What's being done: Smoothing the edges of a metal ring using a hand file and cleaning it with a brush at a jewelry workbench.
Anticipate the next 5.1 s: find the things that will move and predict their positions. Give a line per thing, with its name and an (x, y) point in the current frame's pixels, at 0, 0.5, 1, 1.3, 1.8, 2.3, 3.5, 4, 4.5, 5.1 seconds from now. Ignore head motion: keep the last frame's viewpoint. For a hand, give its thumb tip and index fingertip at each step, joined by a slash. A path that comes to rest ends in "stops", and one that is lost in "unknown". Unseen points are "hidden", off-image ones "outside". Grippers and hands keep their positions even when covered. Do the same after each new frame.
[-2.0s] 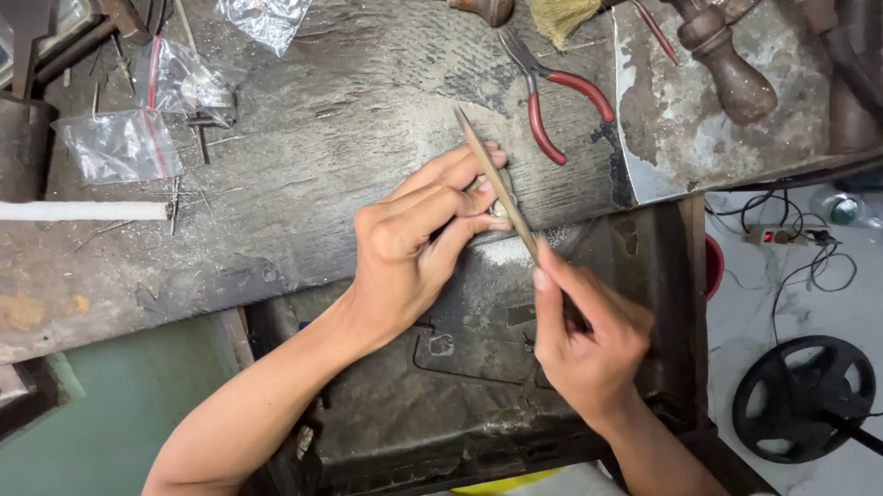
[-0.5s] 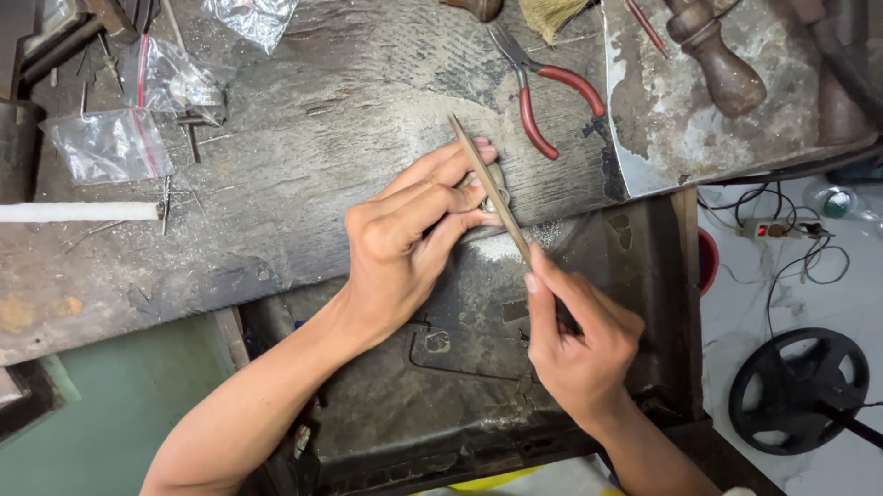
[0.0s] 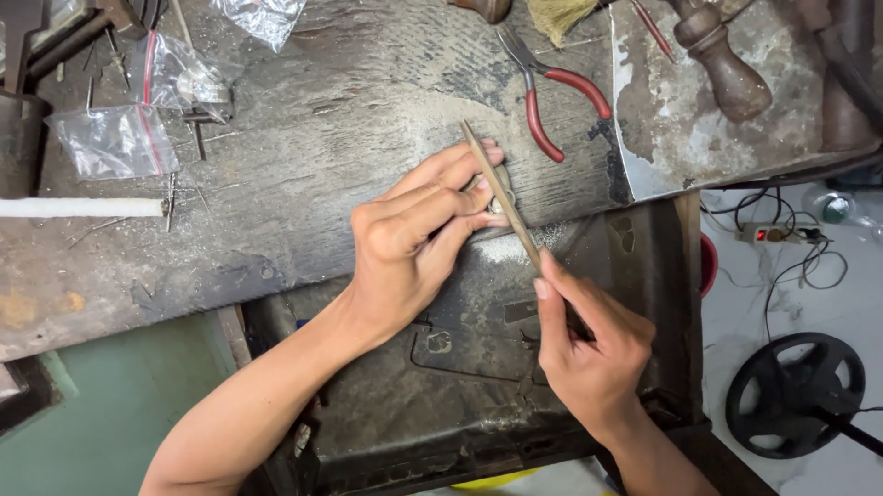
metal hand file: (524, 237) (520, 227) (511, 198) (524, 230) (512, 195) (523, 223) (530, 228) (510, 191) (519, 205) (517, 203)
left hand: (487, 206)/(496, 206) (493, 209)/(502, 206) (493, 207)/(500, 204) (491, 210)/(497, 207) (499, 207)/(484, 219) (496, 207)/(485, 220) (504, 208)/(478, 223) stops
right hand: (540, 281)/(545, 257) (541, 272)/(543, 247) (540, 254)/(540, 229) (545, 273)/(549, 247) (541, 251)/(545, 226) (543, 268)/(550, 241) (552, 270)/(556, 242) (542, 246)/(544, 220) (545, 257)/(549, 230) (548, 253)/(548, 228)

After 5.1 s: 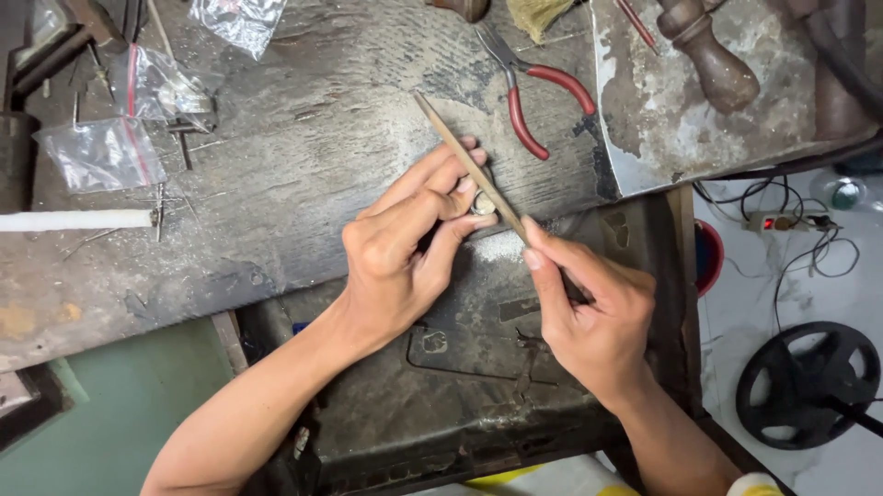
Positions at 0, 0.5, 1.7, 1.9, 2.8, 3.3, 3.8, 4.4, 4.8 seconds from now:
metal hand file: (498, 203) (498, 208) (499, 219) (511, 253) (483, 209) (493, 229) (497, 230) (482, 196) (507, 196)
right hand: (531, 252)/(530, 227) (534, 256)/(530, 230) (530, 261)/(536, 229) (535, 279)/(541, 251) (521, 246)/(523, 221) (521, 266)/(529, 237) (528, 269)/(534, 239) (521, 244)/(525, 213) (532, 227)/(534, 191)

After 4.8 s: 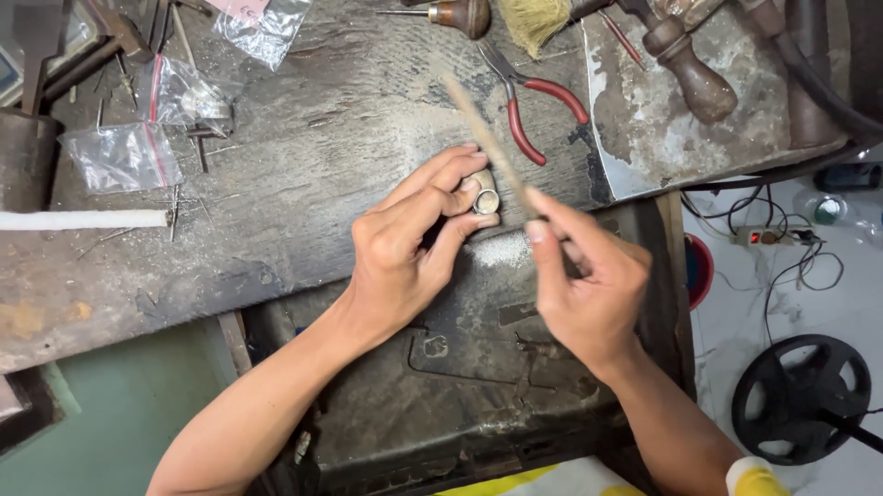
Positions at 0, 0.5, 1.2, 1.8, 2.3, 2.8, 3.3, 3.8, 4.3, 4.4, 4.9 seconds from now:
metal hand file: (515, 182) (501, 200) (435, 187) stops
silver ring: (486, 203) (477, 200) (399, 222) (414, 241) (414, 238) (408, 249) (403, 248) (396, 246) (399, 247) (400, 245) (386, 236)
wide brush with yellow handle: (549, 17) (549, 17) (549, 17) (532, 124) (514, 233) (525, 242) (541, 243) (559, 210) (565, 174) (570, 170) (559, 24)
left hand: (484, 210)/(458, 216) (475, 212)/(471, 189) (403, 242)/(388, 193) (416, 265)/(405, 212) (418, 253)/(403, 213) (417, 261)/(400, 234) (418, 265)/(396, 240) (397, 251)/(383, 232) (397, 249)/(388, 229) (398, 246)/(386, 226) (386, 236)/(369, 203)
right hand: (531, 227)/(534, 193) (524, 233)/(537, 199) (515, 11)/outside unknown

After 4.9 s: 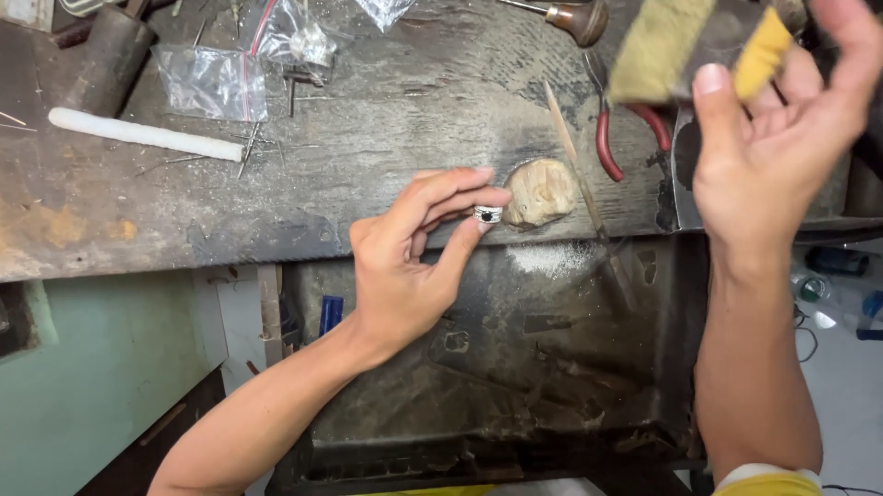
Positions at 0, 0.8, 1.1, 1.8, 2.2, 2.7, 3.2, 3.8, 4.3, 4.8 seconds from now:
metal hand file: (586, 193) (601, 201) (641, 269) (572, 289) (561, 306) (576, 248) (606, 239) (581, 234) (581, 279) (600, 252)
silver ring: (487, 215) (507, 216) (543, 208) (566, 195) (560, 194) stops
left hand: (483, 215)/(483, 178) (509, 226)/(510, 198) (551, 219)/(555, 194) (571, 207)/(564, 194) (573, 205)/(549, 197) (575, 207)/(545, 201) (572, 205)/(542, 199) (572, 200)/(545, 195) (569, 198)/(540, 186) (567, 206)/(541, 191)
right hand: (711, 68)/(810, 11) (612, 247)/(616, 214) (626, 312)/(640, 275) (567, 338)/(575, 312) (556, 340)/(564, 316) (572, 306)/(583, 281) (595, 304)/(608, 280) (582, 296)/(589, 273) (574, 322)/(588, 303) (590, 313)/(607, 293)

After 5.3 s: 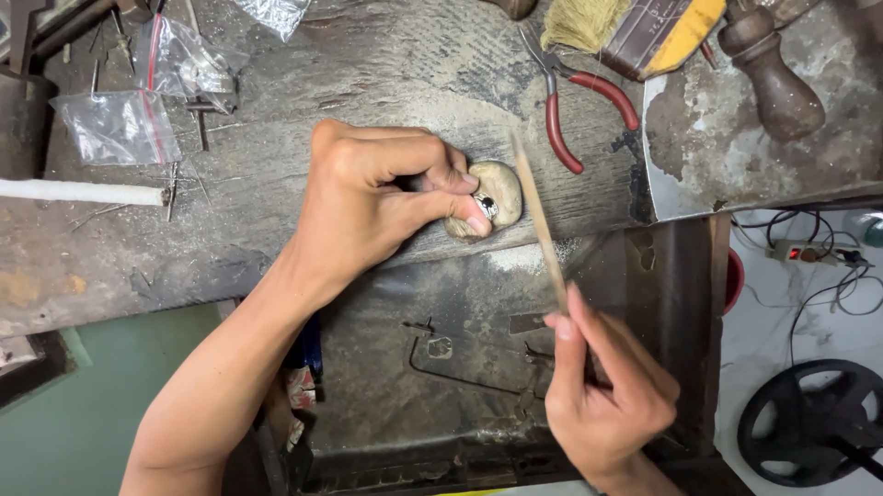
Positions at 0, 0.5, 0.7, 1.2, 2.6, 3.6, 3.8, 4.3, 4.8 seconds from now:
metal hand file: (550, 256) (546, 281) (523, 293) (549, 261) (527, 271) (519, 242) (546, 234) (516, 232) (519, 235)
left hand: (496, 219)/(463, 203) (501, 219)/(466, 208) (502, 218)/(472, 208) (491, 222)/(476, 211) (503, 209)/(475, 216) (505, 206)/(476, 215) (503, 206)/(480, 209) (503, 207)/(479, 212) (503, 205)/(484, 206)
right hand: (554, 319)/(565, 294) (549, 327)/(560, 306) (527, 328)/(538, 309) (562, 316)/(569, 289) (532, 325)/(545, 297) (537, 302)/(545, 273) (547, 294)/(558, 263) (543, 305)/(553, 275) (544, 300)/(553, 273)

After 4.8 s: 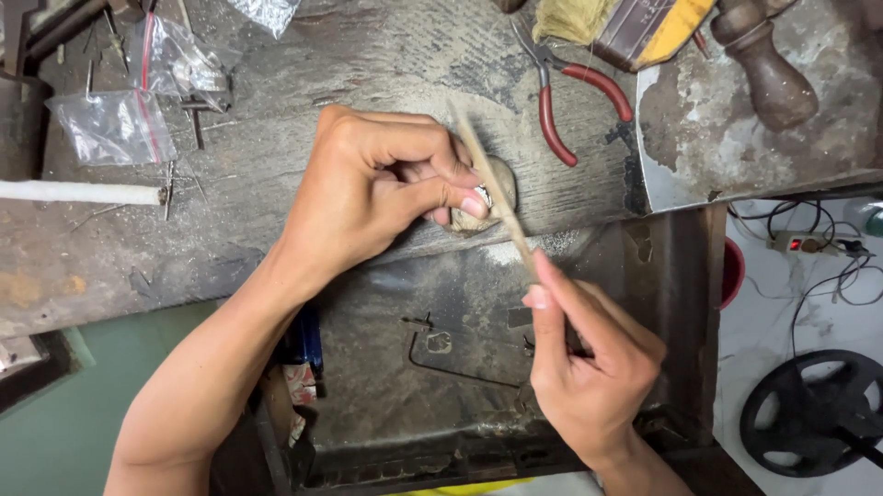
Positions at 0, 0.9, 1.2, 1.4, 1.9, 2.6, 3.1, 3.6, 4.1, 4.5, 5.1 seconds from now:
metal hand file: (513, 227) (537, 238) (530, 217) (520, 237) (527, 230) (516, 223) (529, 235) (544, 166) (509, 164) stops
silver ring: (481, 196) (483, 196) (485, 192) (479, 197) (484, 195) (485, 196) (487, 195) (492, 207) (468, 276) (477, 284) (475, 287)
left hand: (495, 197)/(476, 198) (494, 193)/(479, 192) (490, 196)/(477, 185) (491, 198)/(462, 193) (498, 196)/(431, 192) (498, 189)/(416, 196) (500, 192)/(419, 201) (490, 216)/(502, 189) (480, 287)/(442, 234) (481, 299)/(438, 245) (482, 308)/(448, 246)
right hand: (538, 292)/(547, 264) (556, 294)/(558, 270) (559, 284)/(557, 254) (555, 295)/(552, 268) (567, 286)/(557, 260) (546, 292)/(542, 261) (540, 301)/(550, 269) (573, 195)/(568, 179) (490, 288)/(473, 260) (490, 290)/(492, 275) (493, 288)/(491, 280)

